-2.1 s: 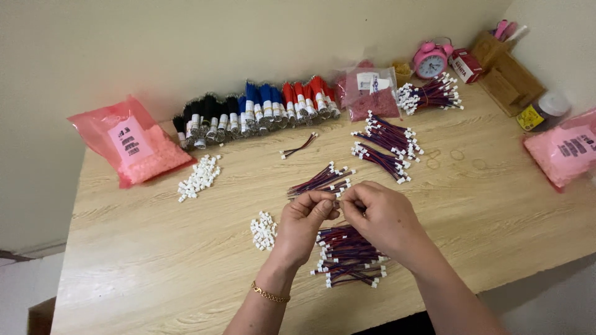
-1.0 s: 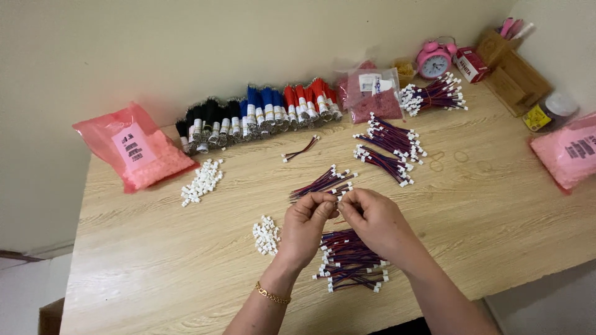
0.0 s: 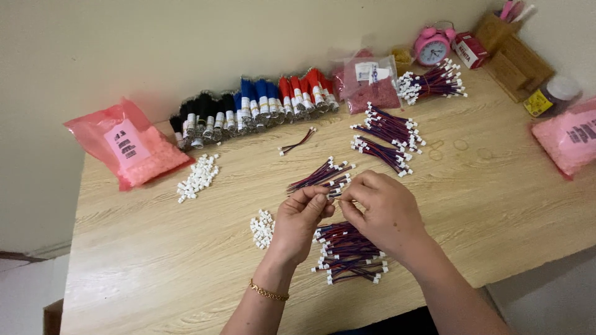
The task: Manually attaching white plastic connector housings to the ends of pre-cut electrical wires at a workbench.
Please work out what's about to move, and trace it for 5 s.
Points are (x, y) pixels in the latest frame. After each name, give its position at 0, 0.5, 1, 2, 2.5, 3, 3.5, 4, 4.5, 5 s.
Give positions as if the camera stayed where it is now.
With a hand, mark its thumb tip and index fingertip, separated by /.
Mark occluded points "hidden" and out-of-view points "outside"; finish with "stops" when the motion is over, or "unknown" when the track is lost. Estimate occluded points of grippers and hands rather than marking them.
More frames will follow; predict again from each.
red, blue and black wire set: (341, 198) (344, 197) (338, 215) (333, 212) stops
red, blue and black wire set: hidden hidden hidden (328, 193) (351, 187) (338, 191) (327, 190) (325, 192) (331, 203) (330, 203)
white plastic connector housing: (331, 195) (337, 197) (333, 214) hidden hidden hidden hidden hidden hidden hidden
left hand: (323, 195)/(327, 190) (327, 196)/(331, 191) (328, 216)/(332, 211) (312, 206)/(311, 193) (346, 191)/(351, 190) (324, 196)/(328, 198) (314, 193)/(321, 194) (315, 197)/(318, 196) (266, 208)/(264, 201) (262, 210)/(261, 207)
right hand: (340, 199)/(348, 204) (346, 198)/(353, 203) (339, 215)/(341, 216) (349, 193)/(348, 190) (367, 189)/(361, 184) (362, 182)/(360, 177) (335, 193)/(332, 194) (334, 189)/(328, 184) (337, 207)/(334, 206) (334, 206)/(332, 208)

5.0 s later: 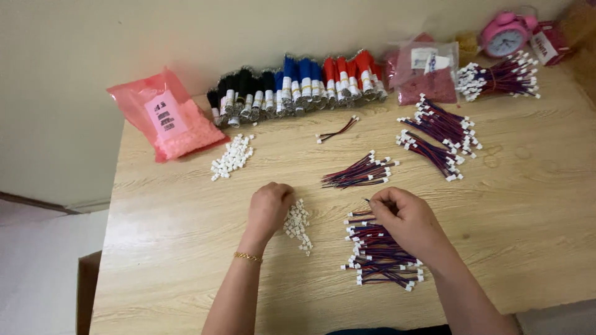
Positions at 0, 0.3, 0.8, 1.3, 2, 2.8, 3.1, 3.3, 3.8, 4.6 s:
white plastic connector housing: hidden (316, 190) (355, 202) (357, 205) (355, 205) (357, 204) stops
left hand: (293, 198)/(292, 194) (316, 193)/(316, 184) (351, 204)/(356, 194) (352, 207)/(357, 198) (352, 206)/(356, 198) (353, 206)/(358, 198) stops

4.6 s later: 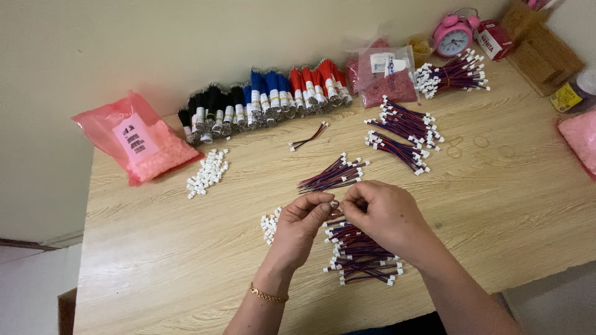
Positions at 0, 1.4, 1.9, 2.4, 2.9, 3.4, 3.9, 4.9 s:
red, blue and black wire set: (340, 206) (340, 208) (340, 205) (340, 203) (349, 197) (345, 196) (343, 198) (353, 215)
left hand: (328, 206)/(330, 197) (329, 207)/(333, 199) (331, 205)/(334, 197) (331, 203)/(334, 196) (328, 195)/(331, 187) (330, 195)/(332, 188) (330, 198)/(333, 190) (326, 220)/(328, 214)
right hand: (345, 203)/(350, 205) (345, 204)/(344, 208) (344, 202)/(345, 209) (344, 202)/(344, 205) (344, 199)/(339, 199) (346, 195)/(351, 201) (346, 196)/(350, 202) (351, 184)/(359, 180)

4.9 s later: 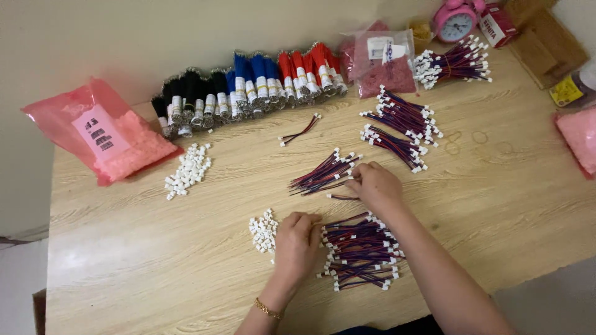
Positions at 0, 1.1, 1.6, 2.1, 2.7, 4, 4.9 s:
red, blue and black wire set: (346, 197) (364, 208) (374, 201) (343, 215) (339, 203) (327, 211) (339, 221)
left hand: (319, 223)/(320, 217) (365, 217)/(372, 207) (331, 217)/(336, 222) (341, 217)/(344, 216) (329, 203)/(331, 200) (276, 211)/(265, 208) (322, 216)/(322, 206)
right hand: (345, 182)/(353, 177) (376, 212)/(382, 200) (411, 191)/(425, 169) (344, 213)/(345, 204) (351, 209)/(350, 209) (331, 216)/(331, 218) (344, 224)/(347, 230)

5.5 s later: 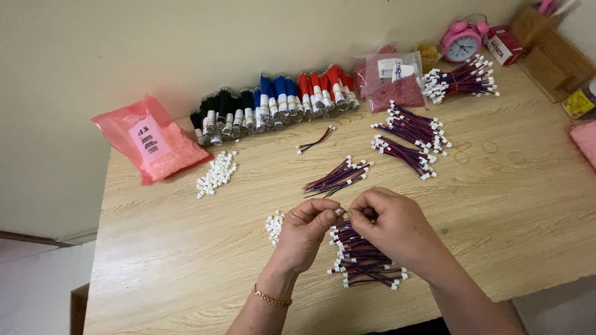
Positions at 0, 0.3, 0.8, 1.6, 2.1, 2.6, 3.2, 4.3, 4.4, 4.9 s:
red, blue and black wire set: (346, 212) (344, 212) (342, 203) (355, 189) (353, 195) (345, 190) (341, 182) (356, 217) stops
red, blue and black wire set: hidden hidden hidden hidden hidden hidden hidden (338, 189) (337, 181) (354, 177)
white plastic connector housing: (339, 212) (339, 211) (339, 202) (352, 187) (342, 189) (337, 186) (336, 184) (334, 224) stops
left hand: (335, 212)/(338, 205) (334, 211)/(336, 205) (333, 204)/(336, 198) (348, 193)/(350, 189) (335, 187)/(339, 181) (331, 186)/(335, 180) (330, 184)/(334, 179) (329, 201)/(329, 196) (329, 190)/(325, 175) (342, 185)/(350, 182)
right hand: (353, 211)/(356, 215) (348, 211)/(352, 216) (345, 202)/(348, 207) (359, 191)/(362, 199) (353, 202)/(353, 206) (349, 186)/(352, 198) (349, 181)/(352, 186) (350, 182)/(353, 180) (355, 179)/(353, 173) (381, 173)/(378, 167)

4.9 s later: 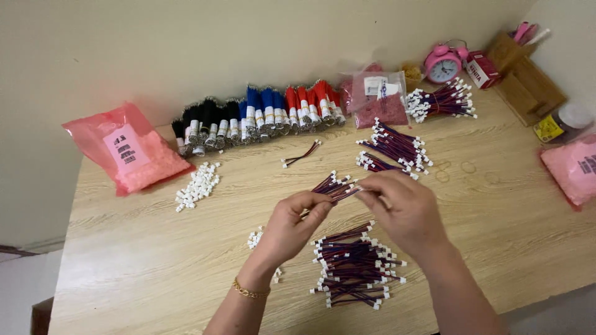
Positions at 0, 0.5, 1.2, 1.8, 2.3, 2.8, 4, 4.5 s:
red, blue and black wire set: (339, 197) (328, 210) (322, 205) (322, 226) (315, 222) (319, 225) (324, 220) (324, 217)
white plastic connector housing: hidden hidden hidden hidden hidden (257, 223) (316, 218) (321, 216)
left hand: (327, 205)/(335, 202) (323, 213)/(327, 213) (315, 204)/(319, 204) (279, 233)/(277, 221) (269, 229)/(264, 228) (264, 227)/(261, 224) (310, 218)/(315, 210) (315, 220)/(320, 211)
right hand: (365, 194)/(362, 188) (331, 207)/(330, 200) (333, 207)/(327, 206) (323, 228)/(323, 228) (318, 226)/(318, 228) (323, 229)/(320, 231) (328, 220)/(330, 226) (326, 219)/(328, 224)

